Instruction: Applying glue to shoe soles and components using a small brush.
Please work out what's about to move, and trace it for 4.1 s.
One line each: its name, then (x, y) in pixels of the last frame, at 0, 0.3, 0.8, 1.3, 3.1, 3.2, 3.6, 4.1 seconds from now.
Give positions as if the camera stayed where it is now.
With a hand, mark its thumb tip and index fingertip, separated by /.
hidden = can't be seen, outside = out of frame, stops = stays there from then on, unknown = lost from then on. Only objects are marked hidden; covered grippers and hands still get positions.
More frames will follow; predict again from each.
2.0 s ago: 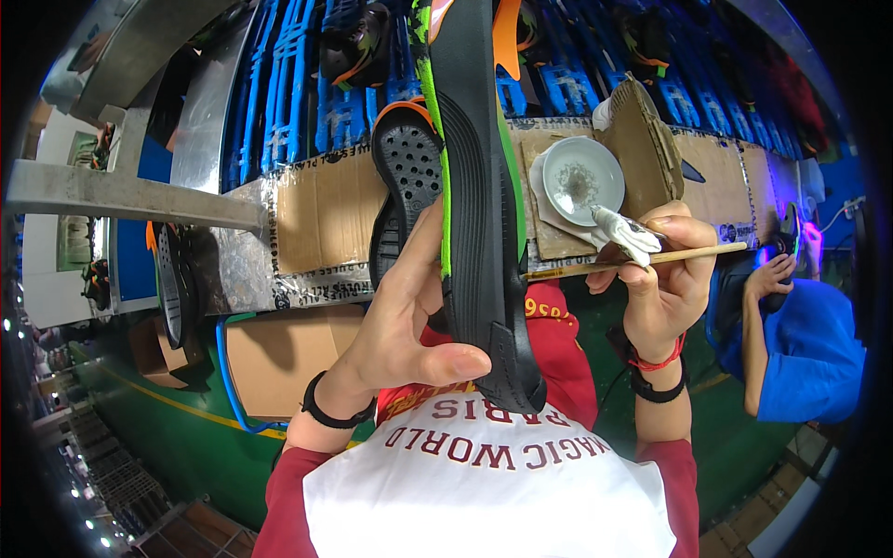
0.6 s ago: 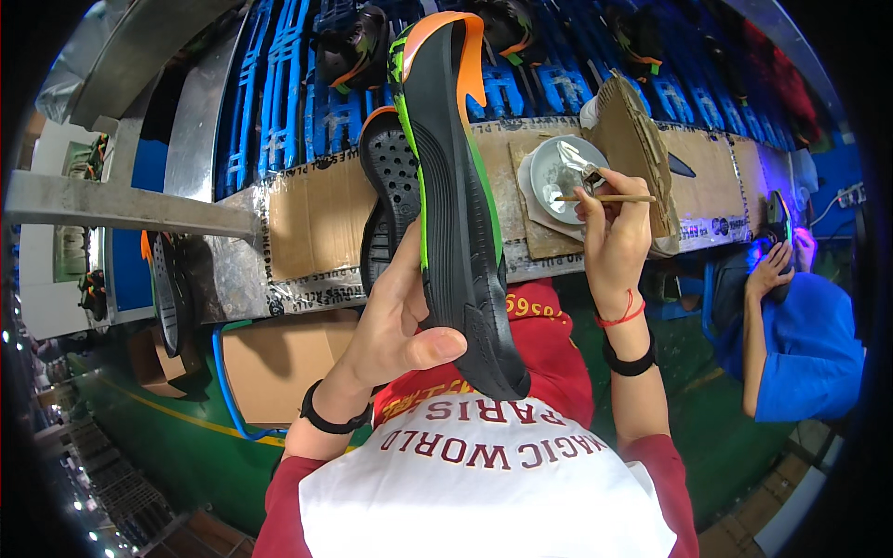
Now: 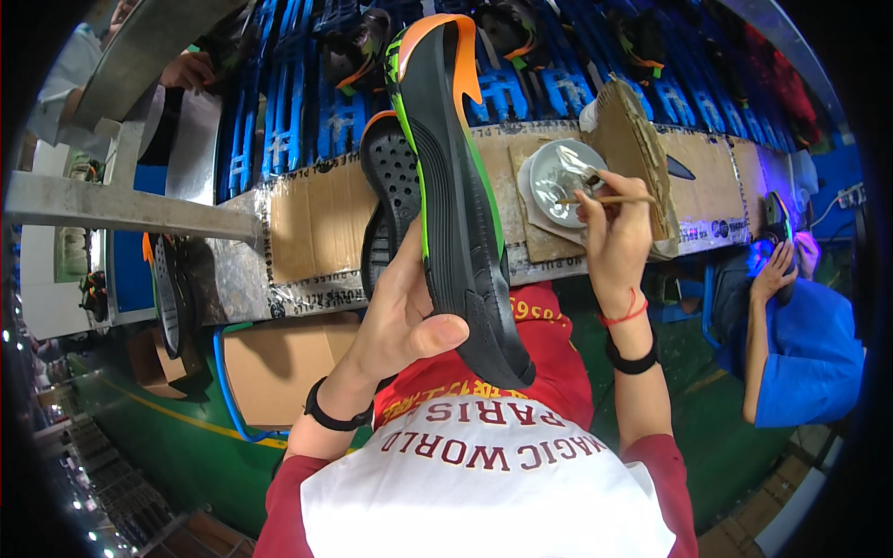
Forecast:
black sole with orange and green trim: (453, 195) (459, 190) (468, 193) (472, 195) (478, 206) (477, 201) (469, 198) (476, 201)
thin wooden brush: (607, 199) (647, 251) (629, 258) (628, 258) (628, 264) (629, 263) (629, 259) (641, 249)
metal clip with white cloth pad: (582, 170) (642, 209) (613, 225) (616, 224) (607, 236) (609, 233) (613, 228) (630, 206)
left hand: (468, 330)/(454, 209) (480, 330)/(459, 201) (488, 344)/(463, 202) (489, 348)/(462, 205) (495, 365)/(469, 211) (494, 358)/(465, 206) (488, 359)/(461, 207) (487, 364)/(461, 208)
right hand: (586, 194)/(606, 174) (633, 244)/(671, 208) (608, 257)/(644, 215) (608, 259)/(641, 216) (604, 268)/(638, 220) unknown

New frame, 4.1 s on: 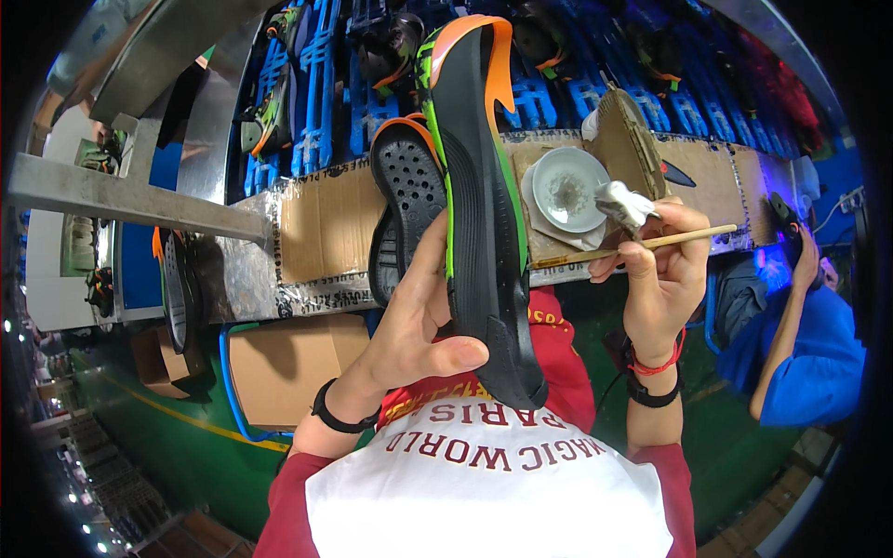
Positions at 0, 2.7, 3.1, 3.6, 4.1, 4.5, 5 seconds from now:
black sole with orange and green trim: (481, 206) (433, 228) stops
black sole with orange and green trim: (177, 290) (177, 290) (152, 316) (174, 299) (284, 343) (301, 256) (305, 256)
stack of black soles with orange heels: (191, 292) (191, 292) (155, 326) (162, 309) (266, 337) (278, 255) (278, 247)
thin wooden brush: (636, 247) (631, 277) (590, 270) (590, 280) (617, 251) (606, 222) (597, 223)
metal clip with white cloth pad: (625, 206) (591, 248) (593, 232) (594, 244) (604, 218) (583, 197) (575, 211)
left hand: (488, 352)/(466, 211) (234, 312)/(211, 307) (172, 353)/(203, 326) (207, 320)/(209, 308) (304, 399)/(299, 369) (291, 316)/(295, 302) (277, 289)/(270, 289)
right hand: (621, 243)/(652, 203) (593, 286)/(617, 261) (591, 263)/(605, 239) (589, 274)/(605, 249) (598, 245)/(620, 225) (591, 220)/(607, 198) (586, 221)/(596, 206)

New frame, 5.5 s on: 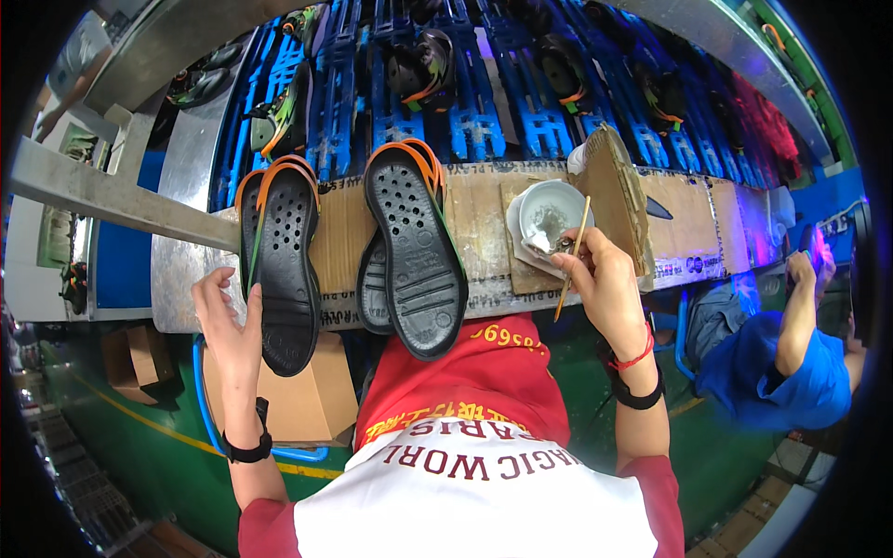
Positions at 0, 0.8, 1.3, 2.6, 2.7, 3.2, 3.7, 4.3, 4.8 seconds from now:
black sole with orange and green trim: (285, 268) (330, 233) (330, 233) (330, 233) (330, 233) (330, 233) (324, 258) (303, 249) (316, 248)
stack of black soles with orange heels: (257, 251) (275, 235) stops
thin wooden brush: (572, 258) (530, 289) (700, 291) (666, 269) (667, 267) (670, 263) (640, 263) (586, 264) (564, 233)
metal clip with white cloth pad: (553, 244) (490, 294) (677, 268) (640, 257) (641, 258) (639, 256) (683, 235) (555, 236) (546, 232)
left hand: (253, 289)/(235, 276) (487, 326)/(497, 255) (394, 303)/(383, 241) (374, 311)/(355, 263) (374, 310)/(355, 262) (346, 301)/(331, 257) (296, 284)/(277, 261) (263, 268)/(254, 249) (291, 302)/(342, 231)
right hand: (562, 258)/(573, 242) (514, 307)/(520, 276) (689, 279)/(691, 269) (661, 249)/(661, 243) (663, 249)/(663, 242) (658, 243)/(660, 254) (690, 242)/(695, 234) (567, 245)/(570, 235) (561, 235)/(566, 231)

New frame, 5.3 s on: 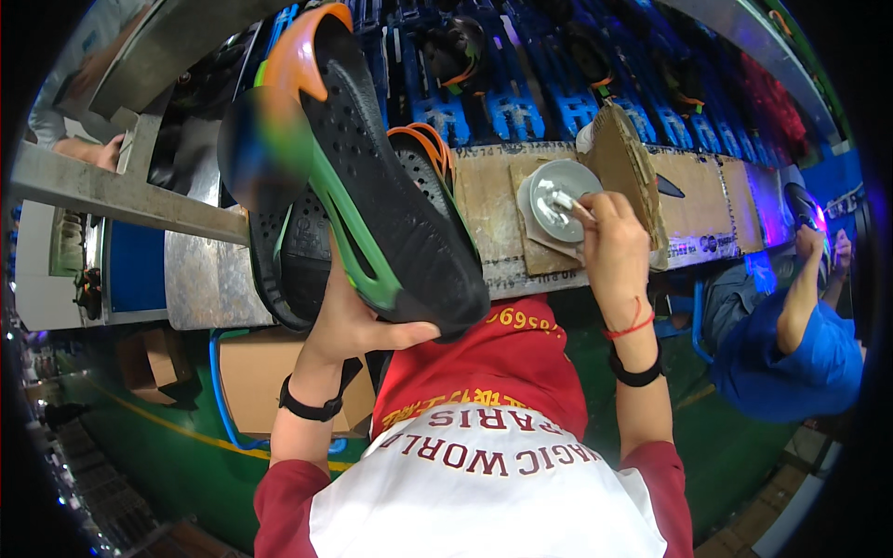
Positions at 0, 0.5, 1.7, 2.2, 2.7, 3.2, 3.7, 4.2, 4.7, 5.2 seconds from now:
black sole with orange and green trim: (370, 188) (360, 206) (403, 193) (405, 197) (404, 192) (392, 185) (381, 196) (376, 200) (380, 182) (349, 200)
thin wooden brush: (586, 213) (569, 312) (576, 307) (577, 300) (574, 214) (573, 212) (591, 284) (589, 291) (585, 286) (573, 209)
metal clip with white cloth pad: (562, 204) (519, 259) (513, 264) (515, 237) (560, 212) (562, 209) (541, 249) (533, 261) (519, 221) (557, 204)
left hand: (421, 322)/(395, 206) (455, 370)/(461, 287) (468, 356)/(386, 183) (468, 359)/(383, 179) (471, 347)/(400, 194) (472, 338)/(436, 228) (481, 342)/(481, 300) (482, 356)/(482, 305) (480, 358)/(455, 250) (468, 334)/(466, 281)
right hand: (589, 215)/(586, 205) (550, 273)/(545, 257) (544, 278)/(539, 259) (544, 252)/(546, 236) (580, 217)/(578, 208) (579, 214)/(575, 205) (567, 256)/(564, 239) (557, 267)/(558, 250) (546, 235)/(551, 220) (578, 209)/(576, 198)

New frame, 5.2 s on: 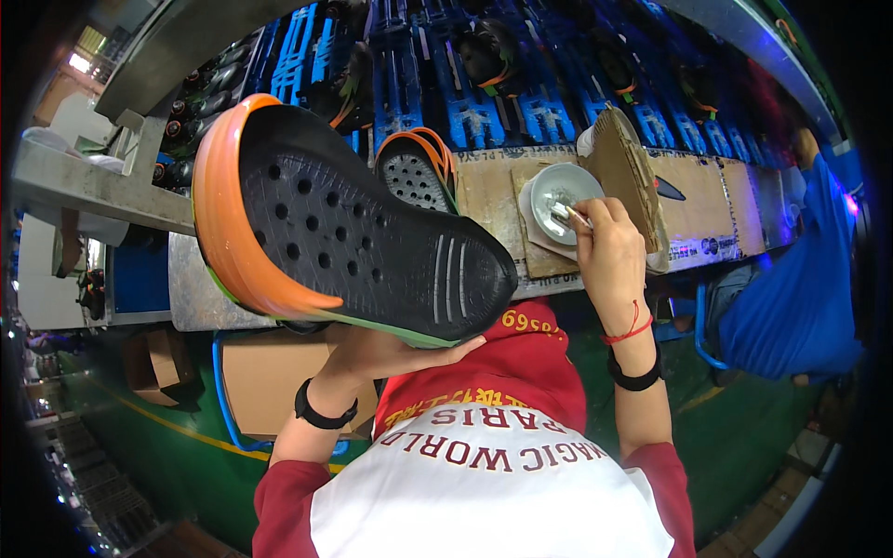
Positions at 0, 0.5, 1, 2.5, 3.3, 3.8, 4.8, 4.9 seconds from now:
black sole with orange and green trim: (356, 230) (361, 235) (364, 232) (424, 361) (418, 360) (418, 356) (418, 359) hidden
thin wooden brush: (580, 219) (590, 211) (605, 204) (566, 265) (567, 256) (565, 258) (561, 272) (561, 270)
metal clip with white cloth pad: (564, 213) (562, 202) (589, 179) (587, 228) (583, 217) (585, 218) (582, 237) (583, 236)
left hand: (475, 350)/(472, 297) (477, 345)/(470, 297) (474, 345)/(468, 299) (381, 299)/(431, 236) (379, 305)/(428, 237) stops
right hand: (585, 219)/(584, 208) (584, 201)/(588, 201) (612, 176)/(599, 172) (610, 225)/(592, 206) (607, 216)/(589, 198) (607, 220)/(587, 198) (604, 228)/(585, 213) unknown

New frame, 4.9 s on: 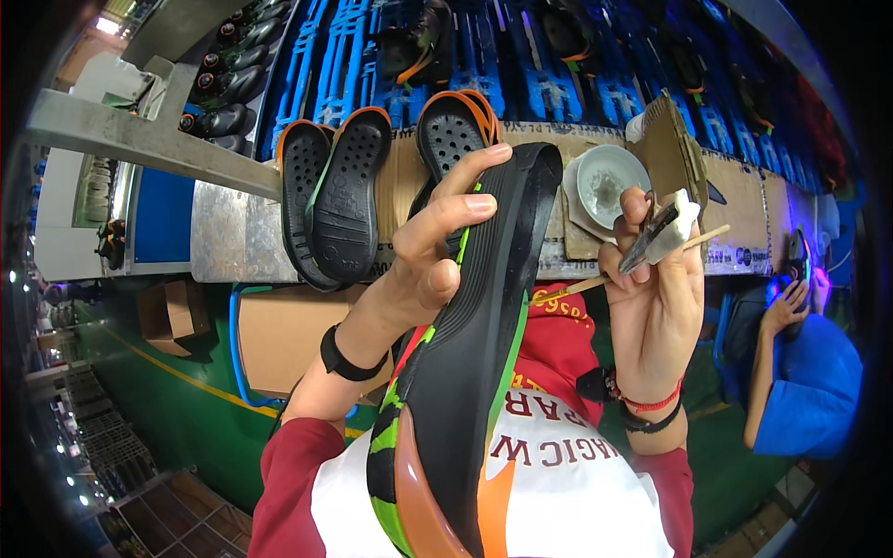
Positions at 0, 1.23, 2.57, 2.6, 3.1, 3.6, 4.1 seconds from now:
black sole with orange and green trim: hidden hidden (389, 164) (410, 160) hidden hidden hidden
thin wooden brush: (632, 263) (629, 247) (673, 266) (685, 283) (758, 420) (714, 332) (619, 215)
metal clip with white cloth pad: (661, 228) (665, 211) (638, 271) (642, 280) (759, 375) (687, 307) (597, 203)

